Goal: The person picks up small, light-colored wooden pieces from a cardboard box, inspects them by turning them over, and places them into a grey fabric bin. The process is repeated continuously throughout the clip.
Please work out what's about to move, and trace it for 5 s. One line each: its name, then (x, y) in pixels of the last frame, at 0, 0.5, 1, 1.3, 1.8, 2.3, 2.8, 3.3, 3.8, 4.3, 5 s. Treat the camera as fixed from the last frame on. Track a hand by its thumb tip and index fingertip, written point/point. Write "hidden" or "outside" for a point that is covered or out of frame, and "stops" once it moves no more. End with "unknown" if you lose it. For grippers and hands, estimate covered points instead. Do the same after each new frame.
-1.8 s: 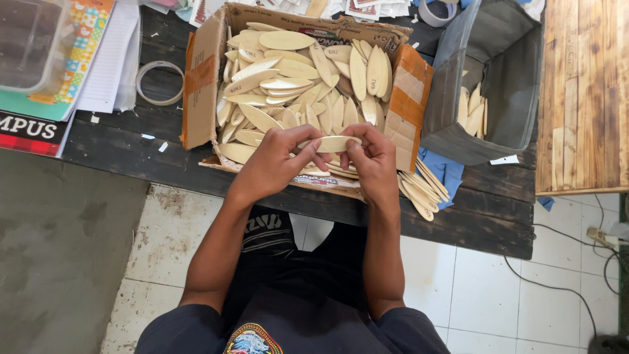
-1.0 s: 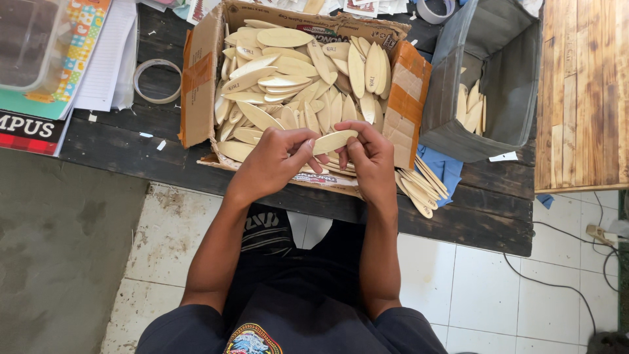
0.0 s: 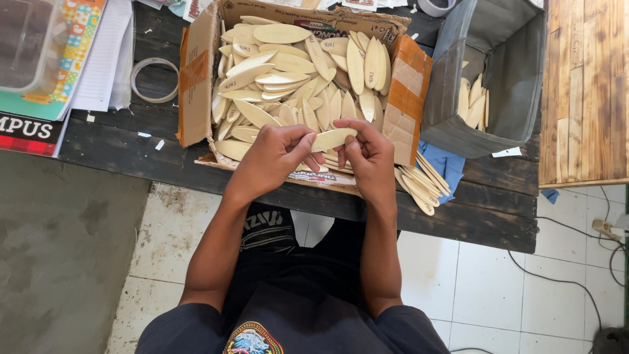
left hand: (316, 139)/(327, 149) (319, 146)/(324, 152) (318, 140)/(326, 149) (320, 149)/(320, 150) (319, 153)/(322, 165) (309, 154)/(339, 148) (308, 156)/(341, 139) (314, 159)/(344, 138) (312, 155)/(339, 146) (311, 154)/(337, 149) (329, 150)/(323, 169)

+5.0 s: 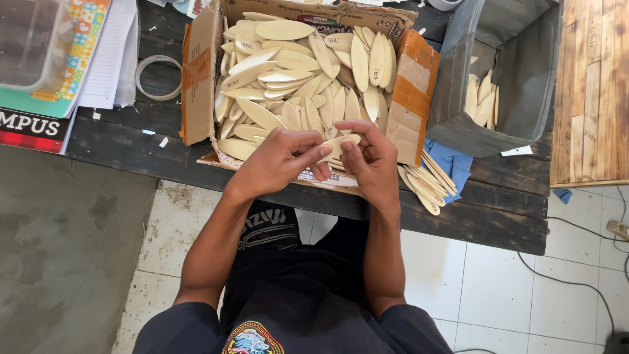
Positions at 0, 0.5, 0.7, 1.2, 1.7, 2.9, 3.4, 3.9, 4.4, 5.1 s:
left hand: (332, 149)/(326, 168) (328, 148)/(325, 169) (330, 140)/(322, 160) (330, 138)/(333, 138) (329, 144)/(327, 138) (331, 147)/(323, 144) (329, 143)/(323, 145) (329, 144)/(326, 144) (327, 142)/(324, 141) (315, 135)/(329, 136)
right hand: (347, 141)/(341, 125) (337, 141)/(329, 140) (345, 133)/(333, 131) (353, 127)/(334, 126) (347, 144)/(335, 126) (353, 133)/(342, 130) (353, 140)/(340, 134) (356, 137)/(344, 132) (354, 136)/(339, 127) (341, 142)/(346, 129)

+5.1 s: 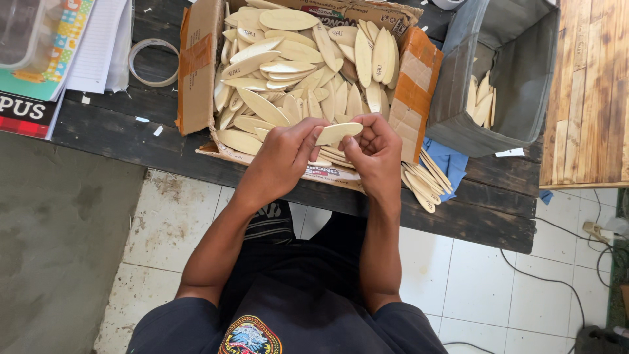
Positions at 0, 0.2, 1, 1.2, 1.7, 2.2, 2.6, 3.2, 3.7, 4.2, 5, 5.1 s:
light oval wooden piece: (337, 133) (339, 135) (373, 104) (446, 85) (482, 92) (495, 92) (482, 107) stops
light oval wooden piece: hidden hidden (361, 124) (361, 124) (361, 124) (361, 124) (361, 124) (350, 120) (336, 98) (341, 108) (339, 116) (337, 116)
left hand: (319, 129)/(333, 130) (322, 136)/(334, 138) (321, 133)/(315, 118) (322, 133)/(319, 127) (321, 129)/(323, 125) (323, 130)/(324, 127) (314, 124)/(319, 125) (313, 92)/(314, 82) (308, 96)/(306, 84) (317, 125)/(319, 94) (316, 116)/(314, 121) (313, 116)/(313, 122)
right hand: (343, 137)/(349, 124) (345, 138)/(352, 128) (402, 113)/(398, 104) (460, 114)/(468, 99) (484, 103)/(484, 97) (486, 95)/(482, 102) (391, 103)/(394, 108) (348, 122)/(351, 108) (352, 111)/(359, 104) (360, 115)/(356, 95) stops

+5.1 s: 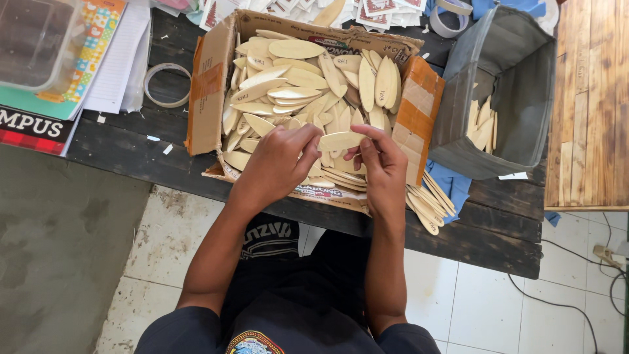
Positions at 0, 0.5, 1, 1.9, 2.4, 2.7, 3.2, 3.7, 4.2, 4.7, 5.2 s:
light oval wooden piece: (341, 141) (343, 146) (339, 149) (340, 151) (339, 149) (334, 155) (338, 157) (344, 146) (352, 143) (348, 145) (353, 151)
left hand: (318, 141)/(318, 146) (323, 146)/(321, 152) (323, 155)/(318, 155) (323, 157)/(321, 161) (325, 157)/(325, 156) (321, 169)/(318, 165) (323, 170)/(315, 174) (327, 164)/(324, 169) (330, 162)/(330, 155) (327, 154)/(329, 146) (327, 156)/(336, 145)
right hand: (365, 139)/(357, 124) (369, 140)/(361, 127) (365, 142)/(356, 130) (366, 143)/(355, 131) (366, 143)/(356, 131) (360, 144)/(350, 133) (360, 144)/(347, 131) (342, 164)/(365, 113) (335, 164)/(358, 117) (347, 160)/(354, 124) (346, 160)/(343, 160)

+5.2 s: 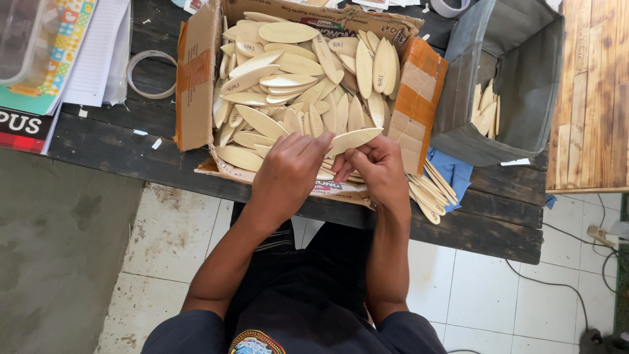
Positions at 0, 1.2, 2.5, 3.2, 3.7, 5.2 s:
left hand: (327, 148)/(336, 136) (325, 149)/(341, 138) (331, 161)/(344, 150) stops
right hand: (346, 150)/(343, 151) (369, 142)/(359, 127) (357, 148)/(362, 138) (353, 151)/(362, 137) (351, 151)/(362, 137) (366, 141)/(358, 137)

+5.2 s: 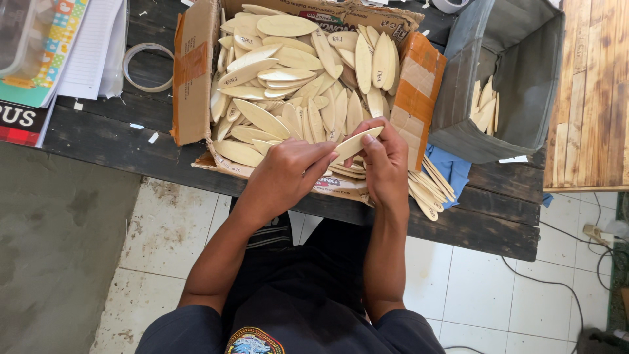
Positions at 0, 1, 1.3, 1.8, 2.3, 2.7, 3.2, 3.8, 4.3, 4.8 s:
light oval wooden piece: (356, 144) (355, 148) (353, 144) (355, 150) (352, 146) (352, 142) (354, 144) (349, 135) (345, 141) (343, 141)
left hand: (331, 155)/(346, 148) (328, 155)/(342, 151) (329, 153)/(339, 152) (330, 157)/(341, 157) (326, 152)/(337, 156) (331, 159)/(341, 146) (334, 158)/(329, 160) (337, 154)/(327, 123) (322, 146)/(325, 150) (327, 150)/(324, 155)
right hand: (365, 135)/(357, 132) (368, 142)/(358, 138) (360, 143)/(353, 133) (367, 138)/(356, 138) (376, 134)/(353, 132) (345, 149)/(353, 130) (388, 128)/(358, 137) (363, 129)/(349, 118) (357, 134)/(348, 129) (355, 134)/(349, 129)

